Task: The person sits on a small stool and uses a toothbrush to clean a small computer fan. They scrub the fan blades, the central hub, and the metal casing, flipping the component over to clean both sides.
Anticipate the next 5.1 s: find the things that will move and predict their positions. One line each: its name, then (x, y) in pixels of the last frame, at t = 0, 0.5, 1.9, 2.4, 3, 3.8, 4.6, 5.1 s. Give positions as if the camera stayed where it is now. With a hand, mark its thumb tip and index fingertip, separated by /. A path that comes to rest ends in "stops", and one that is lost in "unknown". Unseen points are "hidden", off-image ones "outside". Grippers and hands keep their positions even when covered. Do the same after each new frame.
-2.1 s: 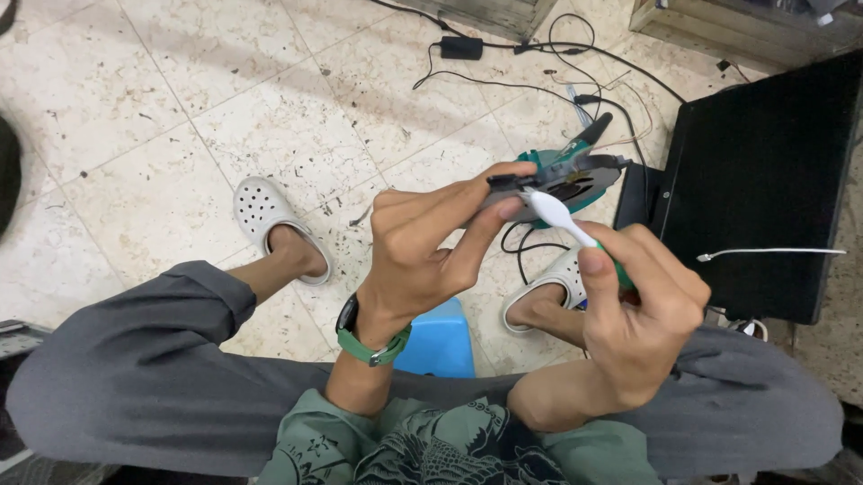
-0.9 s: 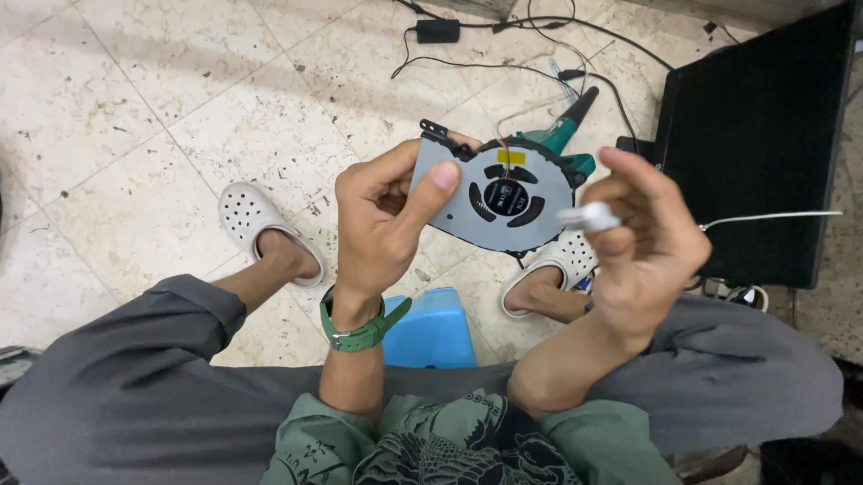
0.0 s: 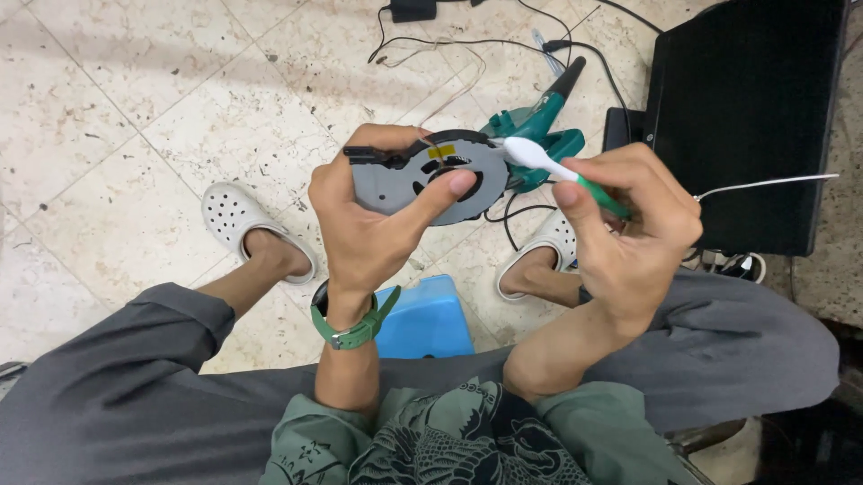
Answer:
small grey computer fan: (431, 176) (399, 160) (406, 142) (412, 123) (393, 86) (404, 86) (402, 93) (450, 96)
green and white toothbrush: (577, 181) (552, 203) (549, 171) (515, 198) (473, 186) (512, 179) (530, 175) (491, 166)
left hand: (460, 176)/(423, 142) (416, 152)/(378, 127) (419, 130)/(391, 111) (376, 117)/(385, 91) (341, 108)/(386, 85) (358, 108)/(406, 87) (348, 113)/(386, 77) (397, 122)/(432, 93)
right hand: (558, 180)/(565, 168) (532, 209)/(537, 198) (530, 171)/(540, 158) (492, 201)/(499, 191) (458, 184)/(462, 178) (489, 179)/(502, 167) (512, 175)/(519, 164) (483, 169)/(482, 149)

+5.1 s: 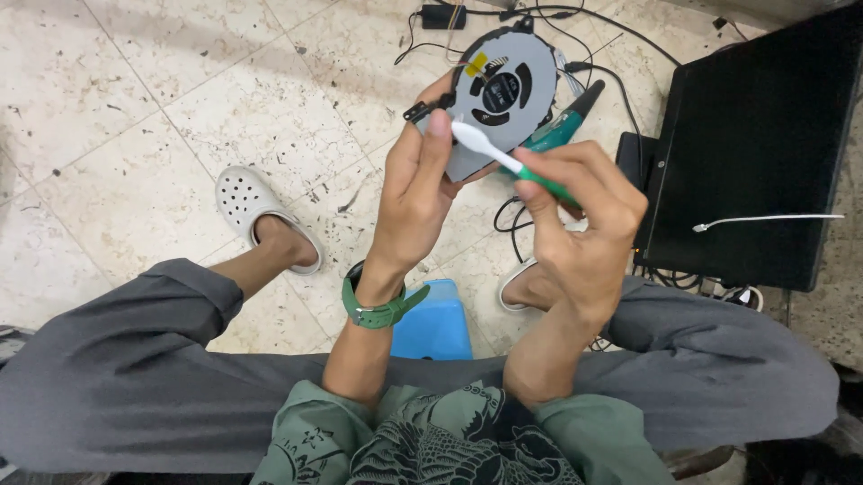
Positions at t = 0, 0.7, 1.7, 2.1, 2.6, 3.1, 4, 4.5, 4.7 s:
small grey computer fan: (494, 101) (504, 111) (535, 139) (537, 154) (522, 168) (543, 157) (394, 167) (406, 177) (414, 175)
green and white toothbrush: (526, 172) (522, 185) (650, 147) (664, 148) (659, 150) (681, 150) (647, 199) (490, 196) (477, 198)
left hand: (441, 122)/(474, 97) (479, 152)/(493, 88) (483, 156)/(546, 139) (468, 170)/(557, 160) (629, 375)/(621, 402) (320, 221)/(352, 234) (251, 169)/(403, 77) (265, 191)/(431, 93) (279, 185)/(444, 94)
right hand: (518, 174)/(518, 155) (516, 190)/(513, 174) (646, 157)/(616, 176) (588, 151)/(626, 178) (573, 161)/(612, 180) (594, 157)/(630, 181) (585, 255)/(613, 133) (501, 200)/(495, 195) (482, 197)/(476, 200)

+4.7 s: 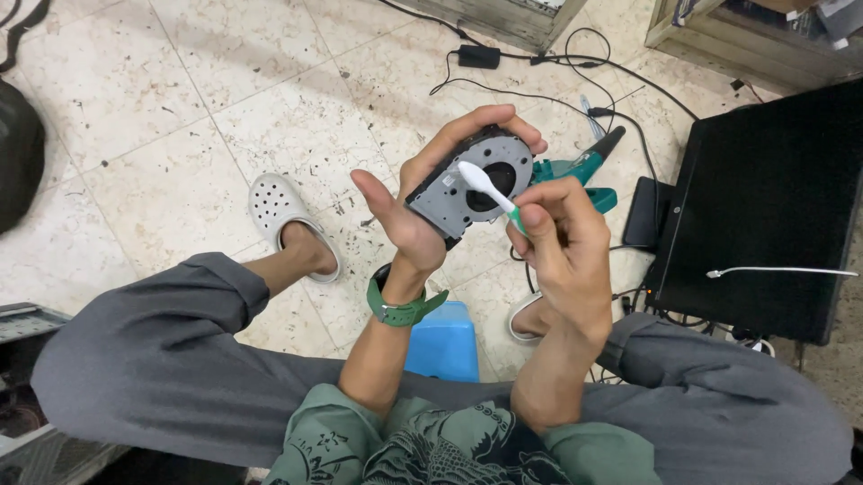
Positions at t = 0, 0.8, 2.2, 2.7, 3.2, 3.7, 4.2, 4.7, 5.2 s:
small grey computer fan: (472, 185) (478, 194) (547, 204) (520, 154) (531, 191) (527, 163) (515, 179) (530, 200) (571, 253)
green and white toothbrush: (515, 216) (544, 234) (659, 211) (618, 219) (631, 259) (577, 263) (610, 269) (753, 217) (696, 241)
left hand: (354, 181)/(506, 118) (439, 275)/(522, 141) (528, 228)/(569, 183) (524, 203)/(537, 134) (538, 230)/(541, 147) (564, 215)/(512, 99) (551, 259)/(524, 100) (558, 276)/(554, 114) (563, 300)/(632, 197)
right hand: (522, 214)/(513, 218) (553, 231)/(549, 233) (604, 194)/(607, 182) (602, 214)/(592, 209) (574, 210)/(587, 199) (536, 195)/(560, 186) (545, 211)/(542, 208) (760, 241)/(675, 192) (666, 253)/(646, 262)

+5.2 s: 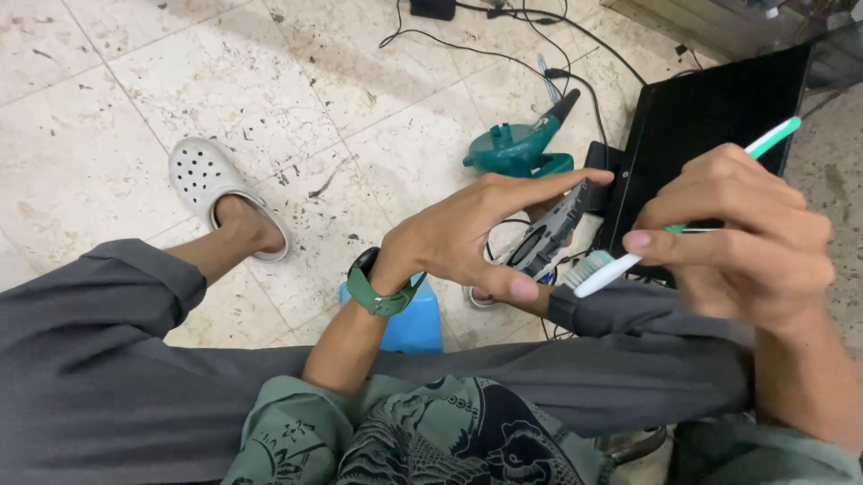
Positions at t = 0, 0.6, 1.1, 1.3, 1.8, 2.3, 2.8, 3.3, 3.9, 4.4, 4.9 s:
small grey computer fan: (549, 234) (558, 255) (554, 250) (545, 243) (554, 223) (541, 152) (540, 152) (532, 190) (521, 181) (538, 186) (525, 178)
green and white toothbrush: (681, 222) (680, 214) (668, 219) (706, 155) (647, 153) (608, 153) (606, 181) (605, 160) (614, 171) (601, 201) (577, 241)
left hand: (544, 289)/(610, 172) (535, 298)/(613, 210) (531, 288)/(619, 206) (516, 281)/(602, 209) (543, 291)/(601, 146) (547, 209)/(562, 70) (544, 210)/(563, 73) (500, 248)/(574, 110) (493, 243)/(559, 101) (506, 253)/(581, 106) (490, 232)/(570, 105)
right hand: (649, 235)/(628, 244) (634, 214)/(624, 238) (628, 214)/(623, 235) (655, 162)/(650, 176) (654, 162)/(629, 152) (607, 162)/(590, 142) (603, 181)/(583, 164) (604, 191)/(591, 159) (605, 206)/(582, 175) (608, 229)/(584, 182) (594, 249)/(568, 204)

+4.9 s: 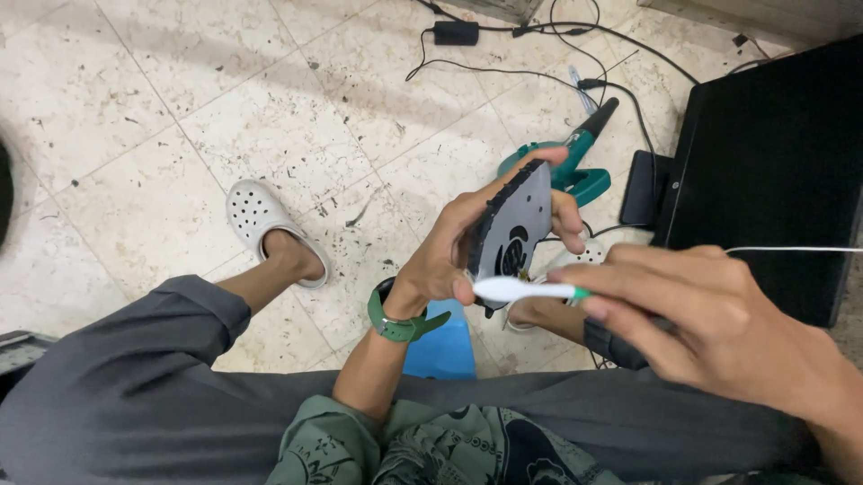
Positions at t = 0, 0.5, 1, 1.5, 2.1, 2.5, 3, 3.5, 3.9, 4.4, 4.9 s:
small grey computer fan: (511, 234) (504, 215) (522, 218) (522, 214) (529, 246) (515, 233) (496, 242) (507, 265) (497, 274) (499, 249) (496, 242)
green and white toothbrush: (577, 292) (587, 290) (655, 274) (638, 272) (590, 275) (593, 267) (597, 265) (644, 203) (663, 200) (578, 274) (580, 252)
left hand: (468, 296)/(564, 152) (465, 264)/(547, 138) (470, 238)/(581, 149) (467, 234)/(573, 145) (480, 297)/(590, 160) (487, 306)/(568, 156) (490, 321)/(525, 176) (498, 339)/(553, 194) (480, 351)/(534, 201) (465, 326)/(544, 169) (438, 297)/(556, 165)
right hand: (596, 301)/(567, 253) (603, 296)/(575, 265) (621, 271)/(597, 274) (647, 249)/(602, 263) (606, 267)/(580, 242) (614, 251)/(585, 235) (610, 260)/(584, 232) (644, 223)/(618, 198) (659, 213)/(641, 177) (596, 273)/(566, 246) (601, 255)/(563, 234)

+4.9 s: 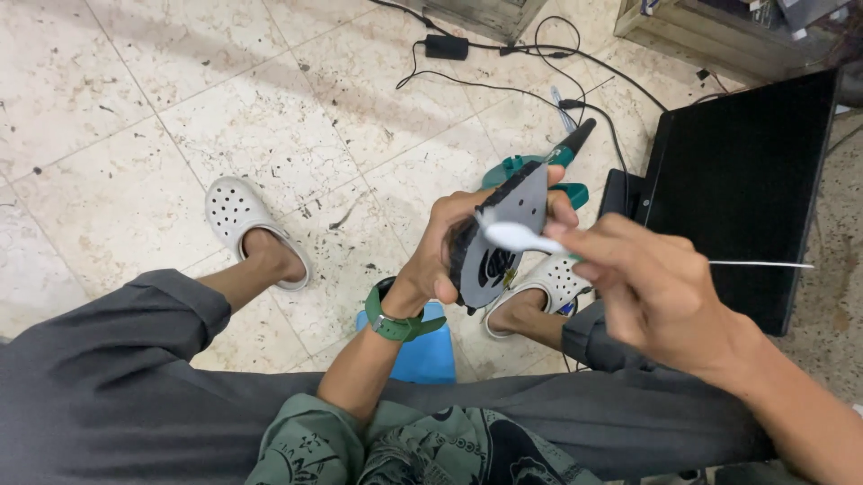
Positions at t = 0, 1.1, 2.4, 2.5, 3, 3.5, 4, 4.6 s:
small grey computer fan: (499, 238) (508, 196) (531, 221) (529, 221) (547, 282) (580, 256) (575, 264) (572, 240)
green and white toothbrush: (573, 252) (631, 212) (641, 180) (626, 220) (634, 263) (696, 225) (690, 230) (687, 216)
left hand: (445, 288)/(554, 169) (473, 181)/(544, 169) (521, 249)/(568, 167) (518, 258)/(572, 173) (524, 283)/(602, 268) (249, 226)/(271, 236) (255, 233)/(270, 232) (589, 302)/(570, 204)
right hand: (592, 256)/(559, 235) (631, 209)/(580, 213) (662, 178)/(614, 173) (641, 197)/(598, 194) (582, 277)/(568, 245) (621, 240)/(608, 224) (617, 246)/(606, 230) (615, 227)/(612, 210)

